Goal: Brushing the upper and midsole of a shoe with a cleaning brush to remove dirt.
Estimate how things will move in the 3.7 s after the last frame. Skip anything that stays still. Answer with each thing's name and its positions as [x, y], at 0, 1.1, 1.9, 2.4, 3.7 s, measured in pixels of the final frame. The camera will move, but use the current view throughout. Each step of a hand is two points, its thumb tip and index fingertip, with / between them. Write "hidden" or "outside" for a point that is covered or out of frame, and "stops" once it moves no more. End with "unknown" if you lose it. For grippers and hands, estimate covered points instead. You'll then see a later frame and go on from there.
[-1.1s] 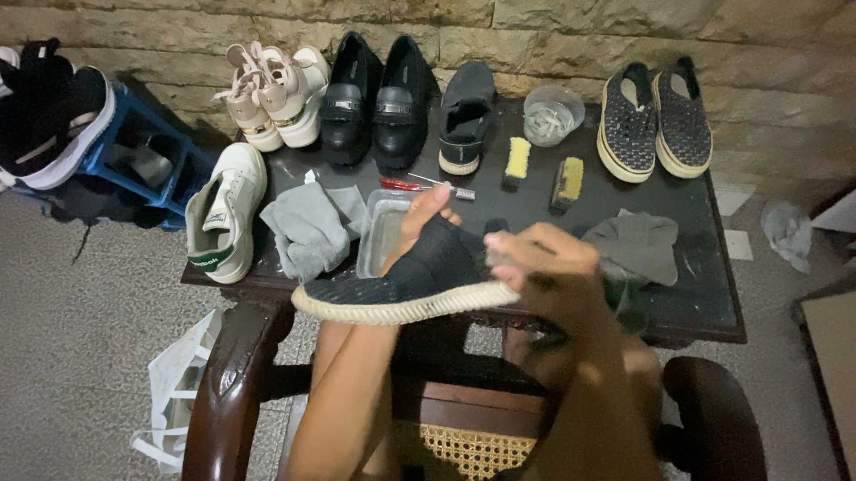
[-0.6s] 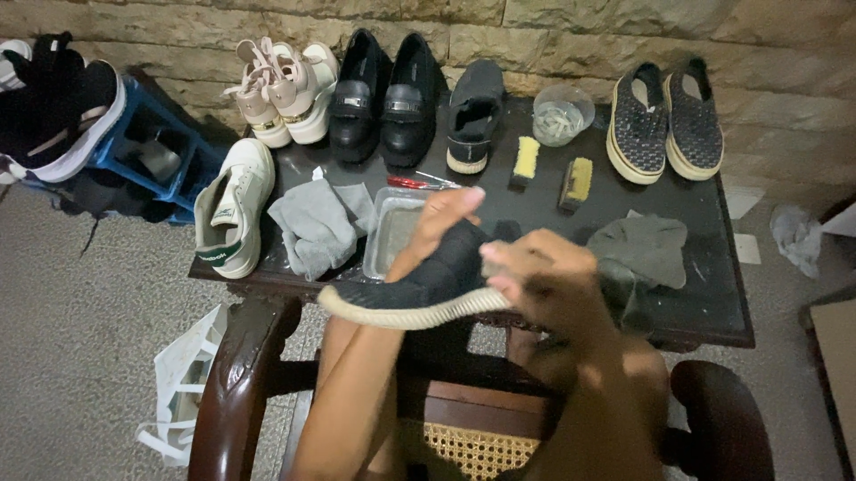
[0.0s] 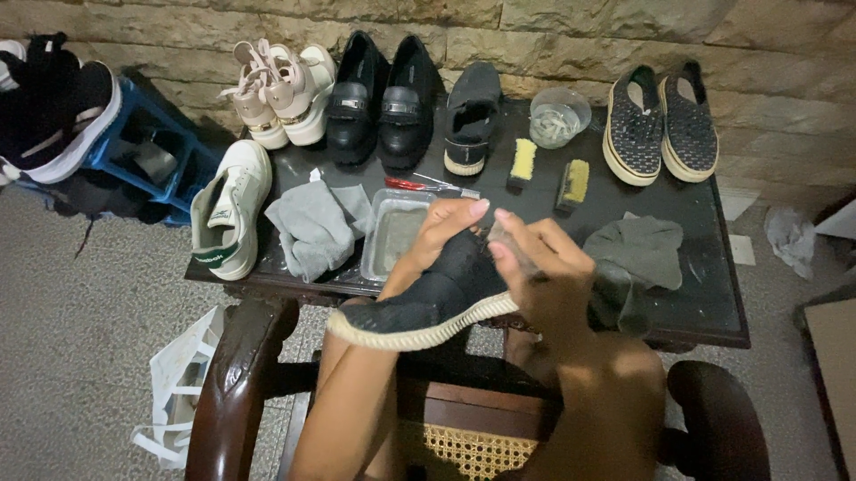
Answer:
black knit sneaker with cream sole: [431, 297] [568, 206] [483, 209] [493, 196] [514, 176]
small wooden cleaning brush: [514, 250] [674, 223] [498, 232] [534, 205] [567, 184]
left hand: [482, 204]/[472, 234] [493, 216]/[508, 210] [500, 269]/[487, 281] [501, 212]/[494, 267] [449, 192]/[500, 173]
right hand: [497, 244]/[498, 215] [675, 240]/[701, 205] [482, 245]/[474, 234] [530, 223]/[526, 191] [540, 193]/[561, 159]

